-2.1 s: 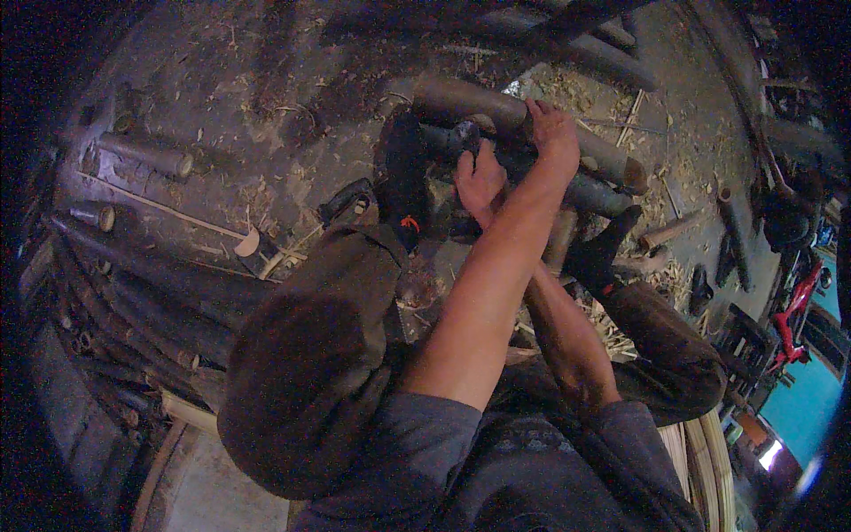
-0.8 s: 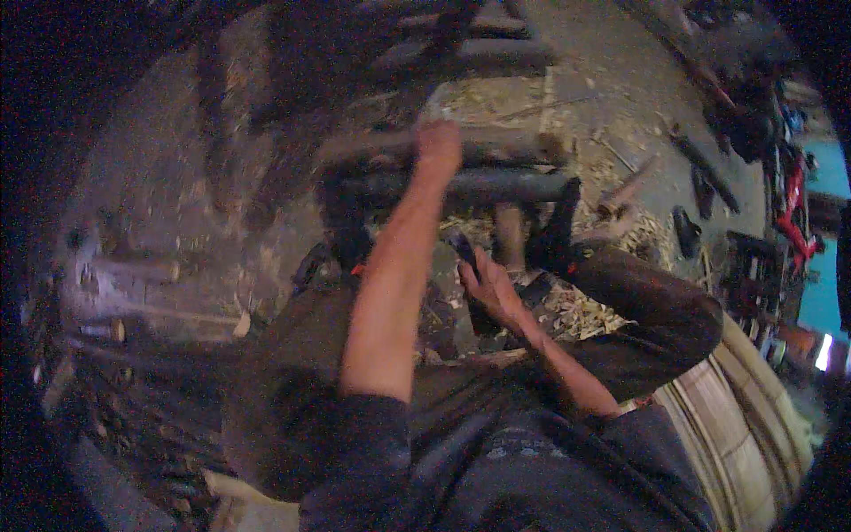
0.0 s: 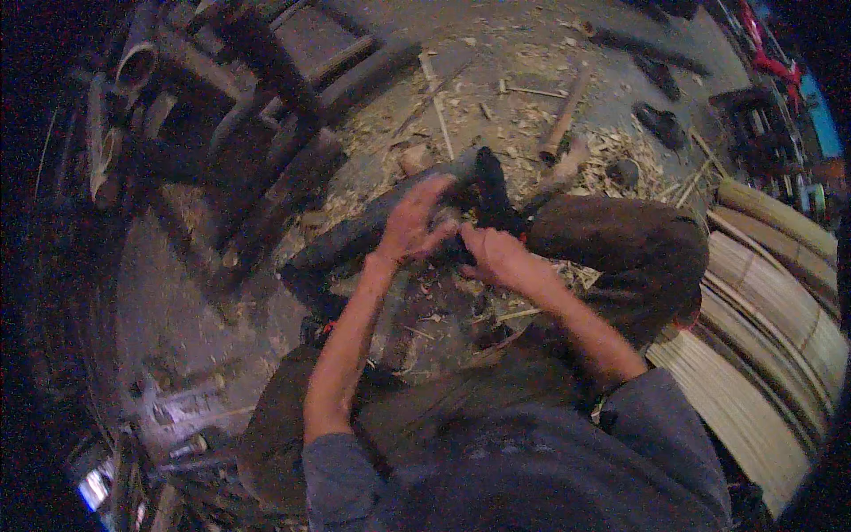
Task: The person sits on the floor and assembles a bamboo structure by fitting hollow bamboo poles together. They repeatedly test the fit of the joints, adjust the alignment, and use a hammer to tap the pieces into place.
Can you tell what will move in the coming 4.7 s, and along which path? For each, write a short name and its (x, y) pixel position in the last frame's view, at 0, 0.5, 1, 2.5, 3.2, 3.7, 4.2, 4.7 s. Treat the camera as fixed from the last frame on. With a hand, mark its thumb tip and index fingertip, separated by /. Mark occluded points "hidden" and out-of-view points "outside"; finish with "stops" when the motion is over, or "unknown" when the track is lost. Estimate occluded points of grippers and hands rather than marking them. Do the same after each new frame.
chisel knife with black-wrapped handle: (459, 247) (499, 213) (482, 210) (480, 176) (476, 171) (467, 183) (331, 178) (358, 239)
curved wooden club mallet: (561, 173) (561, 173) (561, 173) (660, 134) (720, 177) (517, 176) (446, 85) (247, 186)
left hand: (456, 221)/(449, 185) (515, 236)/(504, 200) (501, 231)/(483, 194) (498, 193)/(479, 161) (494, 188)/(472, 157) (487, 200)/(471, 172) (354, 165)/(344, 161) (381, 235)/(360, 229)
right hand: (467, 270)/(465, 231) (607, 116)/(589, 103) (571, 191)/(573, 175) (663, 210)/(665, 196) (621, 181)/(644, 174) (513, 230)/(540, 205) (477, 159)/(499, 94) (343, 219)/(304, 133)

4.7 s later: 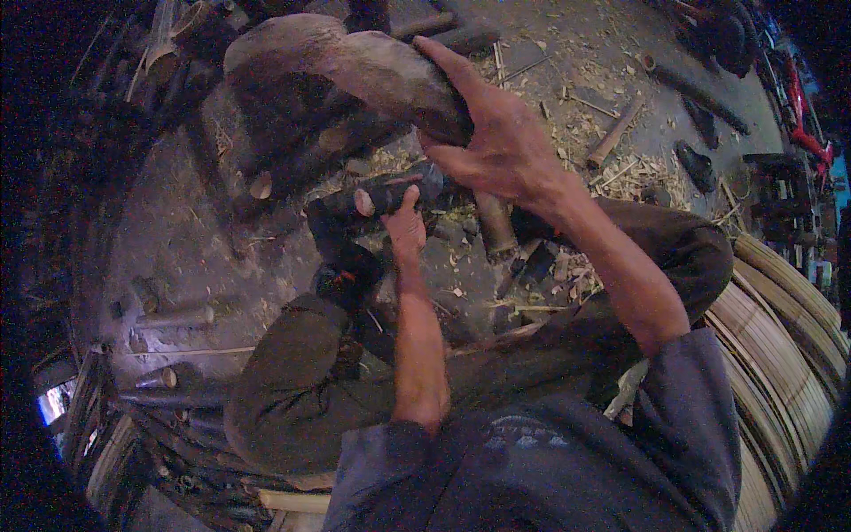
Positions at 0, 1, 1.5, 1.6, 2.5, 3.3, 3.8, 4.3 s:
chisel knife with black-wrapped handle: (396, 197) (413, 199) (406, 200) (408, 196) (421, 188) (537, 166) (531, 156) (526, 157)
curved wooden club mallet: (356, 69) (370, 191) (353, 179) (244, 168) (433, 122) (667, 172) (724, 170) (722, 195)
left hand: (421, 197)/(401, 188) (413, 187)/(408, 175) (415, 190)/(411, 178) (418, 189)/(415, 178) (446, 188)/(439, 181) (547, 185)/(542, 153) (538, 173)/(521, 142) (536, 174)/(522, 142)
right hand: (432, 138)/(429, 43) (371, 178)/(326, 159) (386, 177)/(340, 147) (315, 178)/(262, 139) (520, 178)/(504, 110) (645, 211)/(676, 206) (668, 194)/(685, 199) (616, 196)/(642, 194)

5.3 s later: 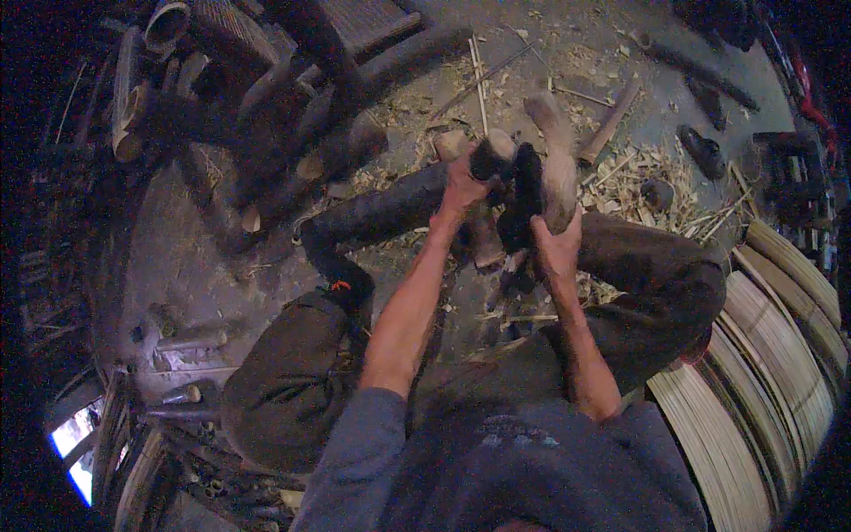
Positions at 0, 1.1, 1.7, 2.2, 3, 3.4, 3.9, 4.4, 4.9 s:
chisel knife with black-wrapped handle: (484, 162) (381, 198) (388, 205) (394, 212) (524, 163) (509, 157) (508, 167) (497, 172) (376, 198)
curved wooden club mallet: (558, 166) (362, 114) (279, 188) (355, 196) (670, 152) (644, 137) (584, 137) (548, 173) (338, 124)
left hand: (496, 176)/(481, 146) (405, 205)/(395, 187) (399, 216)/(396, 195) (425, 200)/(405, 180) (541, 174)/(523, 152) (530, 171)/(509, 142) (521, 178)/(500, 147) (508, 176)/(486, 144) (395, 205)/(381, 188)
right hand: (536, 218)/(570, 200) (409, 192)/(421, 104) (344, 204)/(305, 158) (411, 206)/(379, 160) (644, 210)/(684, 201) (592, 192)/(635, 179) (572, 186)/(601, 168) (537, 225)/(565, 206) (401, 185)/(402, 108)

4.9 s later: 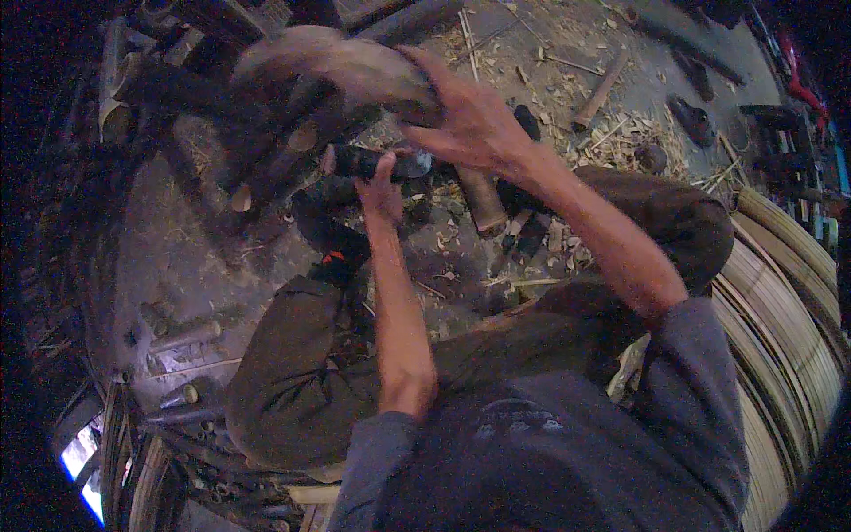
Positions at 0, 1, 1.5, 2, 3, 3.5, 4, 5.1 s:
chisel knife with black-wrapped handle: (372, 164) (544, 132) (498, 146) (513, 141) (492, 128) (398, 97) (382, 173) (377, 166)
curved wooden club mallet: (346, 69) (644, 78) (556, 140) (648, 119) (681, 120) (556, 112) (314, 269) (249, 265)
left hand: (392, 170)/(377, 154) (565, 147)/(539, 109) (517, 162)/(498, 131) (518, 161)/(509, 125) (509, 144)/(493, 115) (430, 117)/(415, 97) (385, 159)/(377, 154) (399, 152)/(388, 149)
right hand: (412, 131)/(413, 54) (631, 135)/(669, 120) (552, 193)/(588, 169) (615, 170)/(662, 170) (586, 148)/(601, 148) (536, 176)/(570, 150) (372, 319)/(367, 247) (329, 257)/(298, 213)

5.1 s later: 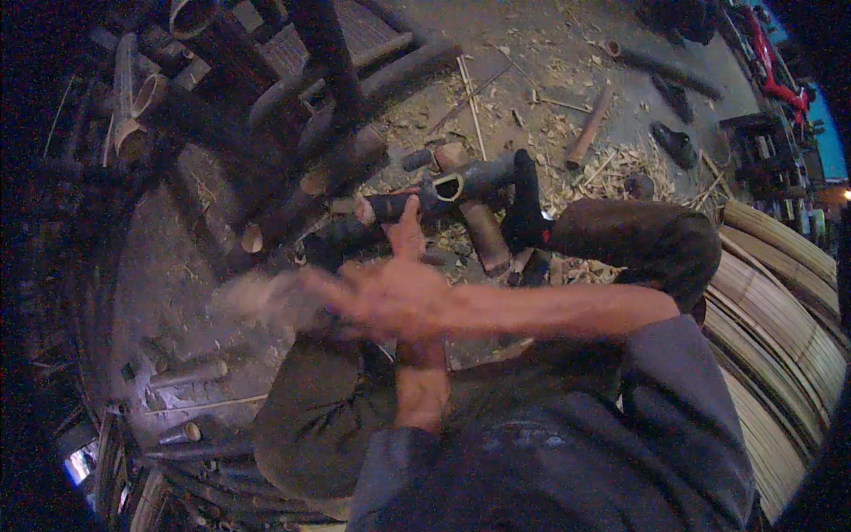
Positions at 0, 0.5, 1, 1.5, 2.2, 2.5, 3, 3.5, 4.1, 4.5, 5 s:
chisel knife with black-wrapped handle: (396, 207) (408, 201) (531, 181) (514, 171) (378, 176) (400, 204) (513, 184) (526, 173) (604, 177) (550, 188) (488, 220)
curved wooden club mallet: (286, 298) (251, 320) (561, 142) (627, 169) (471, 183) (304, 319) (540, 115) (575, 171) stops
left hand: (418, 195)/(406, 192) (426, 194)/(412, 191) (549, 194)/(526, 169) (524, 187)/(508, 157) (405, 165)/(393, 161) (425, 203)/(410, 195) (521, 200)/(501, 173) (520, 179)/(524, 163) (448, 214)/(436, 173) (444, 218)/(431, 175) (480, 188)/(467, 199)
right hand: (364, 293)/(336, 251) (369, 270)/(340, 238) (553, 222)/(591, 174) (591, 203)/(589, 205) (483, 255)/(503, 209) (386, 356)/(368, 279) (534, 150)/(547, 141) (534, 184)/(533, 178) (593, 182)/(585, 162) (531, 190)/(546, 166) (473, 225)/(488, 206)

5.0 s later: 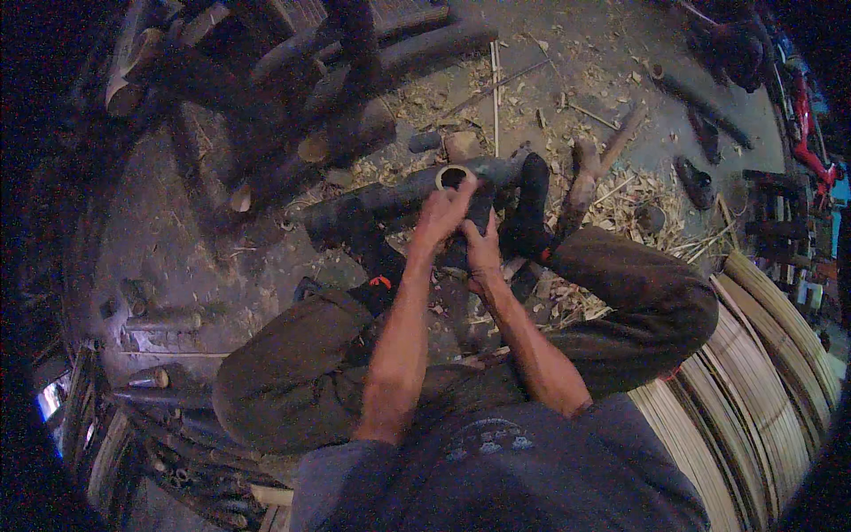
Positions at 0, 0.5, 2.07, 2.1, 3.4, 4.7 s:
chisel knife with black-wrapped handle: (476, 219) (481, 214) (457, 207) (458, 207) (489, 195) (490, 230)
left hand: (473, 186)/(459, 193) (500, 204)/(487, 218) (460, 196)/(448, 217) (455, 196)/(441, 215) (490, 175)/(487, 203) (429, 208)/(420, 164)
right hand: (459, 223)/(480, 204) (473, 230)/(485, 202) (440, 230)/(448, 196) (429, 227)/(440, 197) (483, 214)/(480, 180) (477, 238)/(483, 201)

